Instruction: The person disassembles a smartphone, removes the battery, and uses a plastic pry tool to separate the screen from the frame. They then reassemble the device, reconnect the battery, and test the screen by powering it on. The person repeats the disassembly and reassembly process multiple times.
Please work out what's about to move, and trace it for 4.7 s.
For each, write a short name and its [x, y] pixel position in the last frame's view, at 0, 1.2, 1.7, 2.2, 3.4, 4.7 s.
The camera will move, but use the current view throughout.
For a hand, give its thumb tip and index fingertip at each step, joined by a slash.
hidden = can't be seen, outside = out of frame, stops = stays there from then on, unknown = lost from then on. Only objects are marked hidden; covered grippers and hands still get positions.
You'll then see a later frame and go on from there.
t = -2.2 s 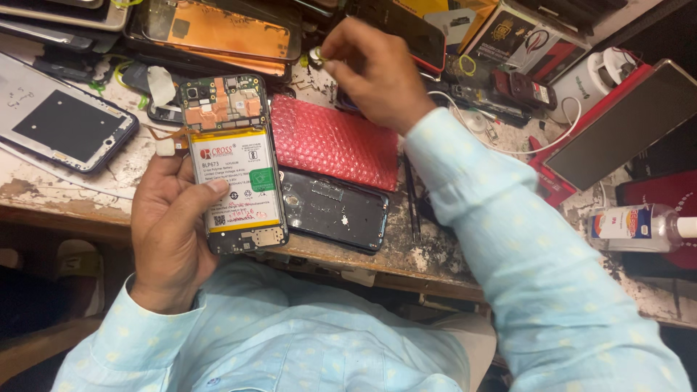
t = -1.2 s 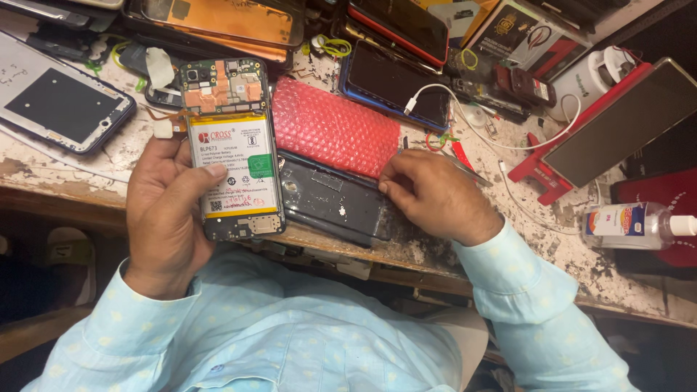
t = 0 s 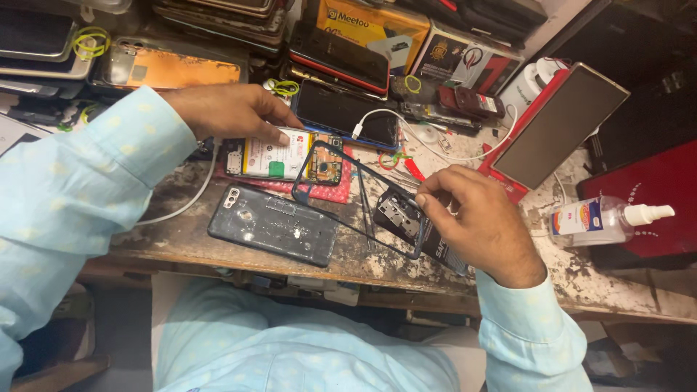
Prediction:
thin dark blue phone frame: [359, 199] [290, 226] [290, 243] [260, 241] [295, 229] [318, 236]
left hand: [287, 144]/[297, 133] [253, 247]/[259, 256] [252, 259]/[262, 267] [228, 253]/[240, 263] [254, 243]/[268, 253] [283, 253]/[295, 261]
right hand: [422, 200]/[427, 196] [375, 211]/[372, 199] [374, 228]/[378, 216] [396, 239]/[399, 214] [400, 248]/[396, 240] [344, 263]/[344, 253]

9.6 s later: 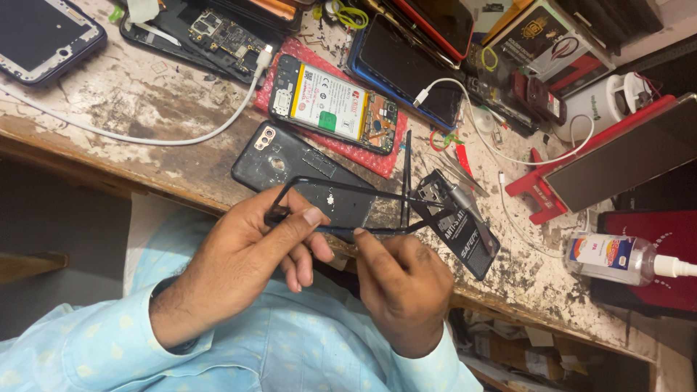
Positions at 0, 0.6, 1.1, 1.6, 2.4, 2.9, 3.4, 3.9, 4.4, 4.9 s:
thin dark blue phone frame: [357, 207] [360, 214] [363, 215] [359, 214] [363, 240] [365, 251] [366, 255] [360, 252] [345, 188] [358, 187]
left hand: [307, 215]/[316, 231] [304, 215]/[319, 224] [304, 216]/[319, 225] [304, 217]/[320, 228] [297, 233]/[310, 240] [309, 237]/[316, 250] [310, 238]/[316, 254] [305, 241]/[312, 253] [290, 193]/[308, 206] [307, 196]/[324, 210]
right hand: [363, 247]/[360, 229] [371, 244]/[387, 234] [366, 248]/[367, 235] [364, 249]/[363, 232] [373, 254]/[408, 200] [362, 250]/[381, 210] [362, 252]/[386, 209] [360, 248]/[379, 210] [364, 236]/[357, 213] [360, 225]/[356, 203]

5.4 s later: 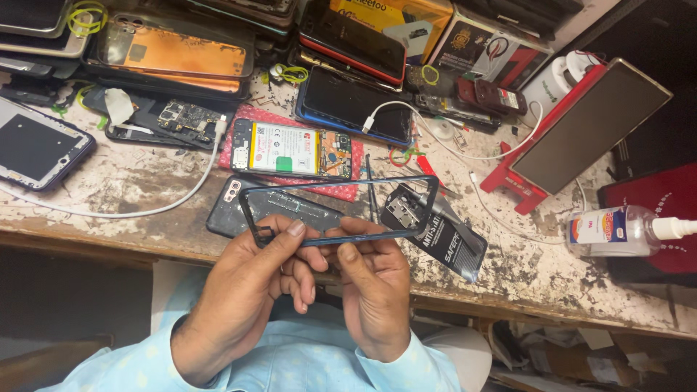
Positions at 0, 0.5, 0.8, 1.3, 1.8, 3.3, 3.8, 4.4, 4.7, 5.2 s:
opened smartphone with exposed white battery: [291, 149] [291, 149] [291, 149] [291, 149] [292, 150] [316, 173] [311, 163] [284, 153] [276, 156] [277, 165]
thin dark blue phone frame: [338, 211] [356, 222] [389, 259] [449, 243] [432, 225] [376, 206] [368, 207] [362, 189] [370, 182] [369, 184]
left hand: [289, 228]/[311, 241] [290, 229]/[308, 248] [307, 235]/[327, 255] [284, 179]/[283, 133] [286, 156]/[291, 128] [328, 179]/[359, 174] [331, 171]/[359, 168] [299, 155]/[336, 124] [292, 155]/[331, 117] [296, 166]/[330, 123]
right hand: [348, 249]/[347, 224] [343, 276]/[356, 260] [366, 301]/[374, 295] [422, 279]/[429, 273] [412, 262]/[417, 256] [390, 215]/[381, 210] [371, 198]/[363, 195] [372, 173]/[361, 165] [382, 168]/[364, 158] [377, 176]/[366, 163]

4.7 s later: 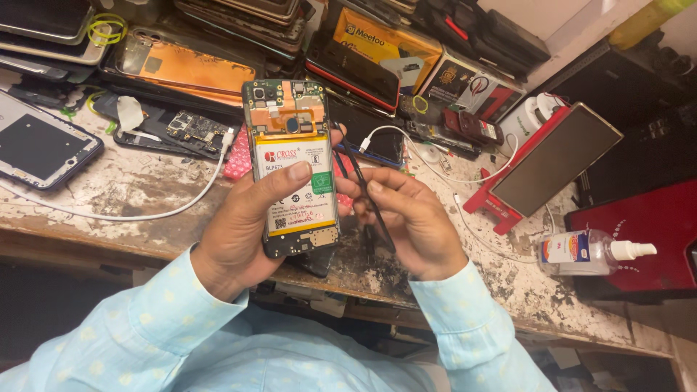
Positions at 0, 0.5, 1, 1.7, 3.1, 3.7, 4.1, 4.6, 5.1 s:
opened smartphone with exposed white battery: [292, 168] [291, 176] [287, 185] [294, 194] [298, 173] [311, 161] [313, 160] [317, 158] [319, 162]
thin dark blue phone frame: [365, 198] [363, 200] [362, 205] [352, 191] [321, 175] [331, 165] [329, 169] [342, 157] [340, 171]
left hand: [302, 168]/[335, 136] [303, 179]/[333, 141] [299, 192]/[330, 150] [251, 186]/[311, 164] [276, 183]/[317, 150] [292, 172]/[325, 141] [291, 162]/[326, 135] [279, 159]/[334, 131] [289, 161]/[338, 137]
right hand: [377, 185]/[360, 175] [371, 193]/[361, 180] [372, 199]/[364, 188] [342, 227]/[340, 213] [310, 212]/[310, 193] [326, 196]/[324, 182] [342, 183]/[335, 174] [331, 192]/[330, 177] [336, 201]/[333, 187]

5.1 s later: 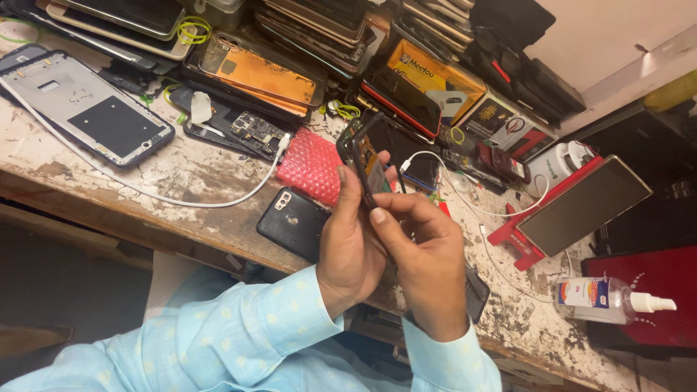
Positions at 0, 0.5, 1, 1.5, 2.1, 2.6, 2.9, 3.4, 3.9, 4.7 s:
opened smartphone with exposed white battery: [368, 176] [356, 187] [376, 228] [376, 228] [376, 228] [376, 228] [376, 228] [348, 199] [357, 200] [360, 198]
thin dark blue phone frame: [383, 187] [396, 189] [405, 199] [400, 202] [401, 204] [404, 203] [406, 202] [375, 212] [369, 204] [375, 201]
left hand: [338, 171]/[383, 156] [314, 168]/[369, 152] [383, 204]/[388, 184] [393, 215]/[396, 207] [394, 216]/[396, 207] [394, 217]/[396, 207] [370, 201]/[358, 158] [300, 190]/[345, 169] [320, 199]/[337, 175] [322, 201]/[342, 174]
right hand: [376, 216]/[374, 201] [405, 214]/[401, 200] [412, 221]/[407, 206] [409, 222]/[402, 208] [411, 223]/[405, 211] [410, 223]/[406, 211] [411, 224]/[410, 215] [355, 237]/[359, 229] [346, 234]/[349, 223] [354, 231]/[355, 216]

